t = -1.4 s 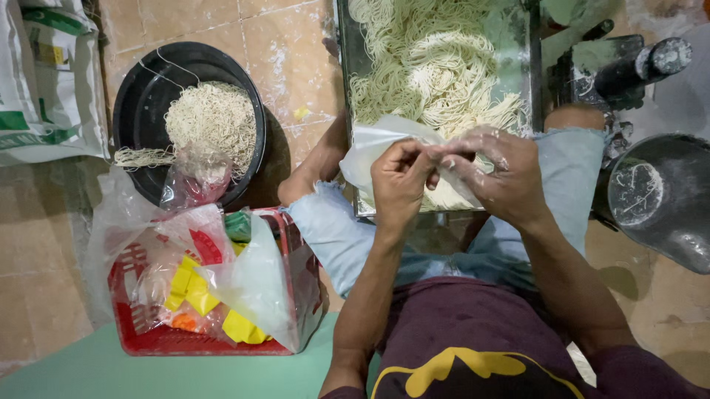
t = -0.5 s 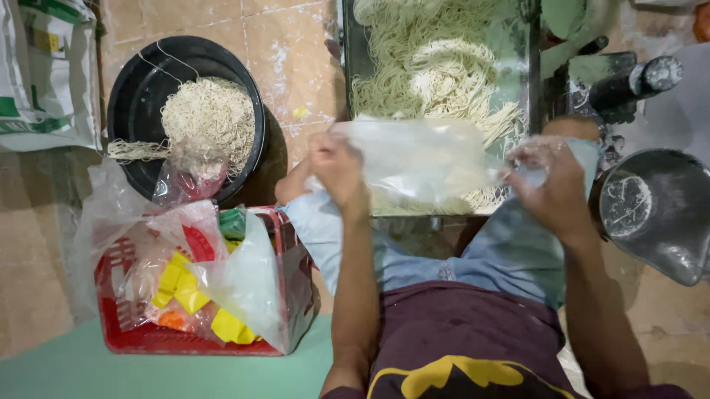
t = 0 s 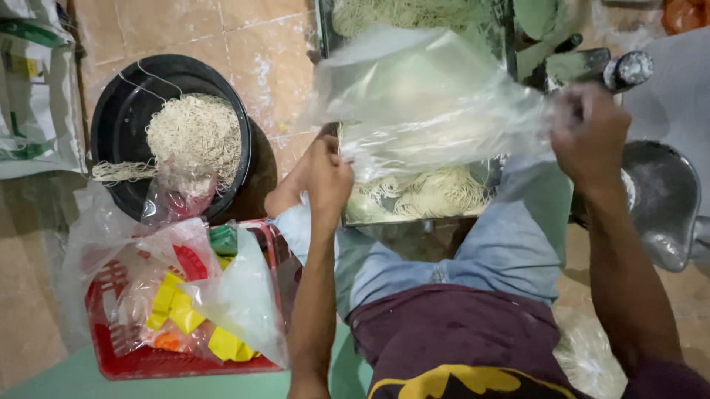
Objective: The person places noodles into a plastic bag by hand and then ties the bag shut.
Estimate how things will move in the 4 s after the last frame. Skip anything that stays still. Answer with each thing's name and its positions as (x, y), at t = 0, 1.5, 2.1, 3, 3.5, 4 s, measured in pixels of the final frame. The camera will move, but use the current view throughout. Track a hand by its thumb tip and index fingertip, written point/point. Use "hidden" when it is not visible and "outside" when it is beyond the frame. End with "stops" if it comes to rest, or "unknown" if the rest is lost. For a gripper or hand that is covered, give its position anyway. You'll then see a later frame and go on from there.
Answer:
clear plastic bag: (427, 105) (463, 193) (428, 272) (429, 192) (449, 209) (425, 207)
bunch of long pale noodles: (419, 116) (419, 116) (419, 116) (396, 56) (438, 97) (427, 140)
left hand: (338, 166)/(335, 150) (406, 249)/(438, 247) (397, 253)/(385, 216) (352, 172)/(382, 172) (394, 143)/(416, 143) (373, 124)/(392, 143)
right hand: (565, 109)/(562, 104) (471, 247)/(435, 213) (401, 198)/(429, 154) (390, 88)/(421, 99) (451, 140)/(456, 123) (453, 145)/(473, 128)

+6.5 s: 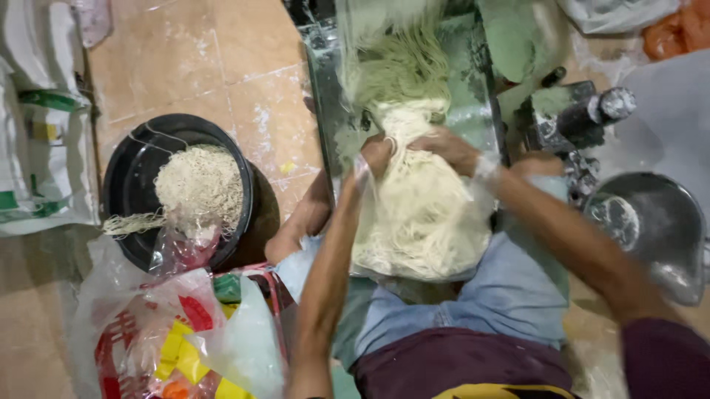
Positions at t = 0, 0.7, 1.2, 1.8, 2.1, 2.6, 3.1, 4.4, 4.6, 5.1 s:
clear plastic bag: (422, 227) (429, 262) (434, 256) (429, 275) (427, 284) (439, 271) (437, 289) (429, 251) (428, 249) (427, 243)
bunch of long pale noodles: (416, 194) (423, 225) (430, 209) (391, 206) (408, 231) (461, 222) (400, 229) (461, 210) (445, 207) (423, 210)
left hand: (395, 138)/(395, 135) (435, 194)/(406, 180) (365, 154)/(386, 163) (409, 212)/(405, 184) (435, 247)/(440, 201) (417, 207)/(428, 220) (397, 256)/(389, 238) (339, 288)/(401, 208) (364, 259)/(401, 181) (357, 167)/(412, 175)
right hand: (409, 142)/(410, 136) (448, 215)/(454, 195) (423, 198)/(415, 163) (482, 366)/(451, 316) (476, 160)/(403, 195) (501, 251)/(489, 255) (602, 309)/(475, 255) (511, 231)/(490, 220) (486, 208)/(478, 202) (459, 257)/(445, 246)

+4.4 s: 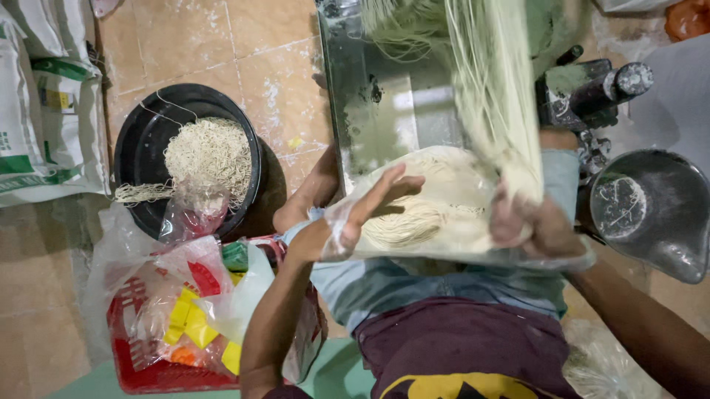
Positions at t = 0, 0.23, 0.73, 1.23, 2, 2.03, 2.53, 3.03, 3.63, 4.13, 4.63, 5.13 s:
clear plastic bag: (435, 216) (433, 220) (431, 217) (437, 211) (426, 217) (426, 217) (422, 209) (426, 215) (434, 204) (418, 219) (425, 212) (425, 225)
bunch of long pale noodles: (466, 183) (450, 182) (429, 183) (394, 184) (407, 173) (410, 172) (453, 179) (425, 176) (389, 183) (428, 176) (449, 185) (440, 186)
left hand: (349, 236)/(409, 170) (370, 224)/(407, 153) (364, 142)/(418, 151) (318, 176)/(363, 237) (403, 262)/(424, 224) (390, 243)/(403, 211) (400, 190)/(417, 188) (343, 100)/(371, 91) (376, 232)/(350, 226) (435, 267)/(469, 217) (384, 239)/(387, 215) (423, 215)/(422, 212)
right hand: (514, 202)/(494, 193) (491, 183)/(482, 177) (463, 228)/(449, 219) (535, 205)/(457, 210) (455, 37)/(411, 41) (473, 38)/(431, 36) (499, 187)/(479, 165) (491, 207)/(480, 188) (549, 242)/(466, 190) (474, 46)/(367, 83) (507, 161)/(494, 172) (454, 257)/(438, 247)

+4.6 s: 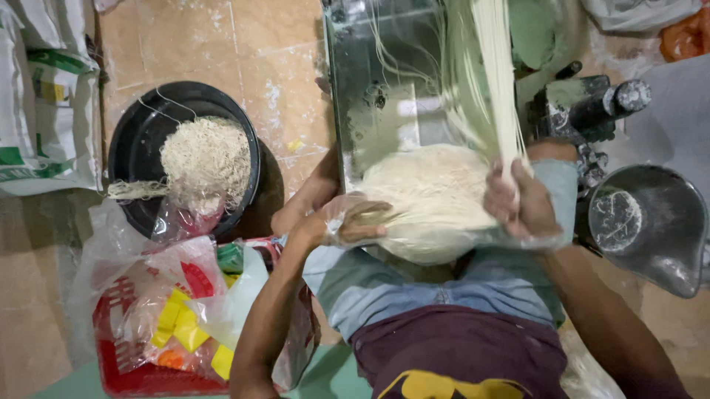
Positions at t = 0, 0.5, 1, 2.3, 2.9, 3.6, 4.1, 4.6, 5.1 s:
clear plastic bag: (430, 213) (429, 226) (438, 225) (427, 212) (424, 210) (439, 226) (434, 223) (436, 222) (442, 208)
bunch of long pale noodles: (455, 186) (446, 187) (433, 186) (390, 182) (430, 180) (463, 187) (455, 178) (453, 178) (421, 179)
left hand: (388, 239)/(391, 215) (427, 216)/(426, 213) (391, 160)/(476, 182) (300, 194)/(365, 150) (366, 230)/(374, 187) (448, 250)/(452, 209) (459, 228)/(452, 213) (421, 171)/(461, 192) (351, 151)/(363, 141)
right hand: (514, 164)/(500, 175) (458, 258)/(442, 248) (437, 313)/(415, 303) (455, 187)/(417, 184) (541, 55)/(488, 54) (477, 236)/(486, 229) (464, 249)/(462, 222) (467, 248)/(459, 237) (519, 176)/(503, 155)

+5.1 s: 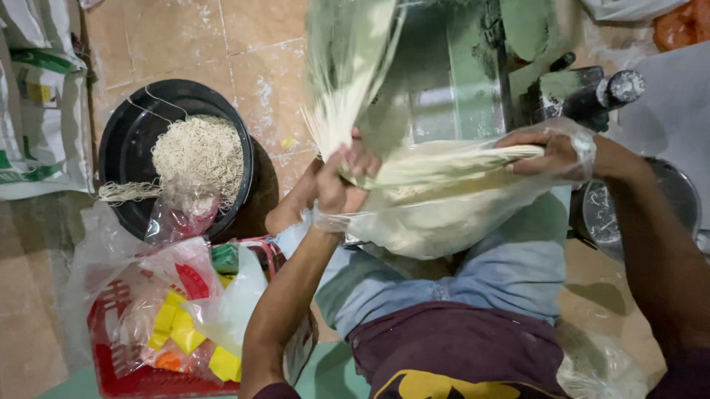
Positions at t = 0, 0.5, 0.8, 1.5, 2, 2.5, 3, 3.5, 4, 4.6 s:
clear plastic bag: (438, 205) (431, 200) (430, 198) (425, 197) (427, 210) (421, 213) (415, 210) (420, 213) (432, 216) (441, 202)
bunch of long pale noodles: (416, 175) (417, 166) (417, 164) (410, 164) (412, 164) (431, 187) (436, 192) (435, 189) (426, 190) (418, 174)
left hand: (344, 148)/(357, 138) (424, 198)/(402, 204) (424, 192)/(398, 200) (407, 184)/(398, 190) (422, 198)/(439, 176) (384, 246)/(361, 228) (382, 251)/(376, 224) (420, 229)/(421, 197) (383, 134)/(458, 161) (374, 158)/(379, 141)
right hand: (515, 171)/(499, 150) (428, 219)/(415, 194) (416, 222)/(416, 188) (416, 220)/(415, 183) (442, 71)/(357, 137) (519, 117)/(487, 121) (476, 209)/(480, 222) (444, 216)/(451, 225) (433, 257)/(431, 261) (515, 158)/(493, 136)

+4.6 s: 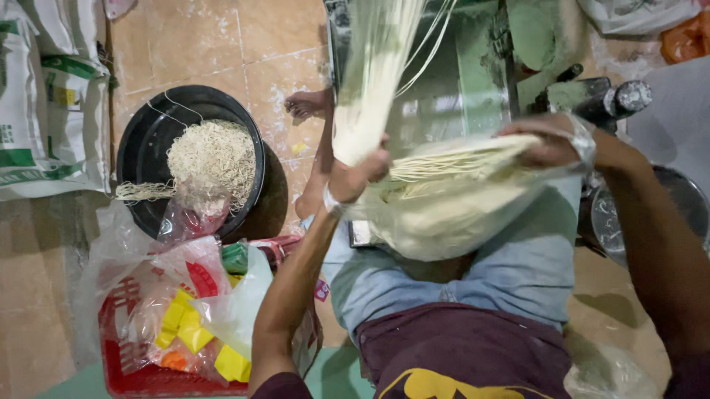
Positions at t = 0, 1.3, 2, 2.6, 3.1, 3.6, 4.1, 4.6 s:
clear plastic bag: (449, 205) (440, 212) (441, 214) (440, 220) (427, 218) (450, 204) (440, 209) (435, 210)
bunch of long pale noodles: (427, 177) (423, 170) (463, 192) (460, 184) (447, 179) (432, 181) (427, 193) (417, 184)
left hand: (385, 160)/(390, 145) (390, 217)/(405, 209) (418, 224)/(424, 210) (457, 233)/(464, 202) (401, 130)/(493, 149) (366, 125)/(379, 116) (447, 189)/(425, 165) (390, 147)/(416, 134)
right hand: (522, 164)/(500, 143) outside (516, 186)/(506, 188) (469, 230)/(475, 234) (454, 268)/(448, 263) (524, 167)/(506, 154) (434, 198)/(427, 173) (483, 130)/(441, 145)

